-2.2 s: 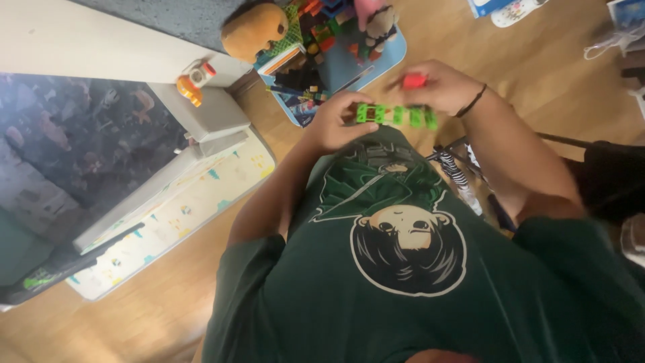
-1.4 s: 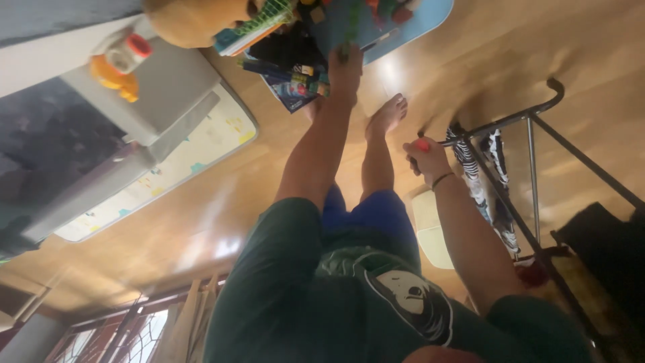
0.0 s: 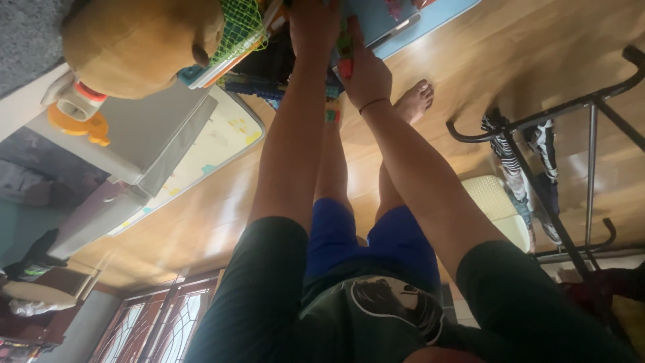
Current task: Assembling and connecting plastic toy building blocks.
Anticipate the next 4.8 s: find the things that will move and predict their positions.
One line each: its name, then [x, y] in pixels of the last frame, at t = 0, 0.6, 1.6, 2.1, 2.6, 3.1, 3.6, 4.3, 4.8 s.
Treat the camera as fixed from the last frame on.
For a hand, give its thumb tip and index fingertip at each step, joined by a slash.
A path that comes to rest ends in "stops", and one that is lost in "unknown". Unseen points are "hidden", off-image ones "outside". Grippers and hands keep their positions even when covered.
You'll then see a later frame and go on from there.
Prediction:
green ladder-like block strip: [344, 40] [343, 36] [342, 22] [355, 26] [360, 29] [369, 30] [364, 32] [362, 25] [364, 32]
red toy block piece: [346, 69] [346, 64] [347, 53] [361, 61] [369, 66] [379, 68] [383, 70] [374, 67] [375, 71]
orange and green block plate: hidden hidden hidden hidden hidden outside [332, 2] [334, 2] [333, 8]
right hand: [338, 65]/[359, 19] [342, 61]/[354, 31] [346, 55]/[358, 12] [357, 58]/[372, 17] [364, 63]/[381, 24] [372, 63]/[385, 23] [376, 70]/[387, 38] [371, 63]/[384, 23] [371, 69]/[382, 31]

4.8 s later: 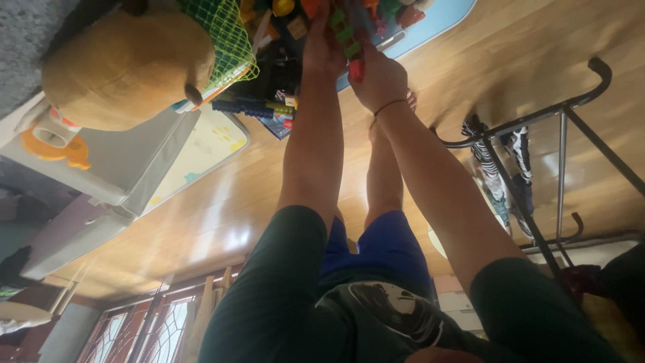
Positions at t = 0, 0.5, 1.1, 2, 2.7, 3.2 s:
green ladder-like block strip: [344, 31] [341, 35] [398, 208] outside outside outside
red toy block piece: [356, 70] [355, 73] [415, 225] outside outside outside
orange and green block plate: [312, 6] [309, 5] [340, 101] outside outside outside
left hand: [322, 8]/outside [312, 8]/outside [349, 128]/[358, 102] outside outside outside
right hand: [352, 68]/[361, 31] [351, 75]/[361, 35] [401, 216]/[410, 176] outside outside outside

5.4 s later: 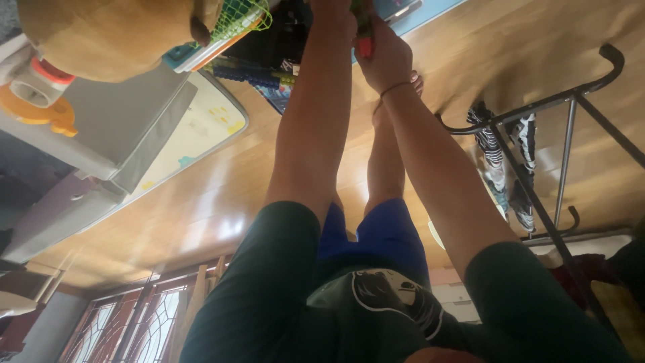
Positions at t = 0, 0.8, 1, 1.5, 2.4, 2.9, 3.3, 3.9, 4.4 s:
red toy block piece: [364, 47] [413, 49] [422, 64] [379, 108] [344, 162] [328, 158] [335, 144] [352, 147] [366, 162]
small orange toy piece: hidden hidden hidden hidden hidden outside outside [374, 112] [379, 150]
small round green toy piece: hidden hidden hidden hidden hidden hidden hidden [384, 81] [390, 105]
right hand: [354, 43]/[369, 7] [390, 39]/[403, 28] [399, 60]/[408, 55] [372, 117]/[386, 78] outside outside outside [385, 121]/[379, 96] [385, 123]/[388, 119]

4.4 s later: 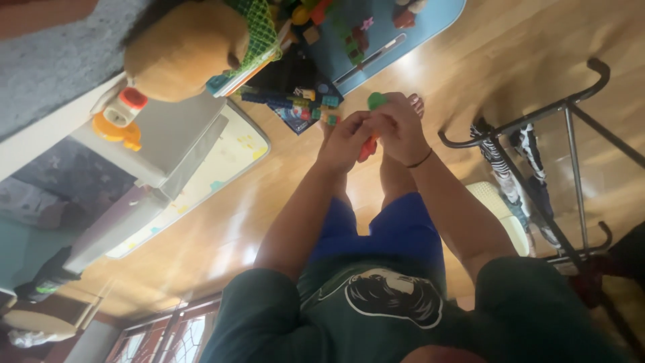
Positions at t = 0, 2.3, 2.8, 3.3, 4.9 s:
red toy block piece: [365, 152] [291, 189] [294, 184] [295, 179] [300, 180]
small orange toy piece: [373, 139] [290, 163] [293, 159] [296, 151] hidden
left hand: [372, 125]/[378, 118] [286, 167]/[294, 163] [288, 161]/[294, 157] [288, 155]/[297, 150] [294, 156]/[298, 149]

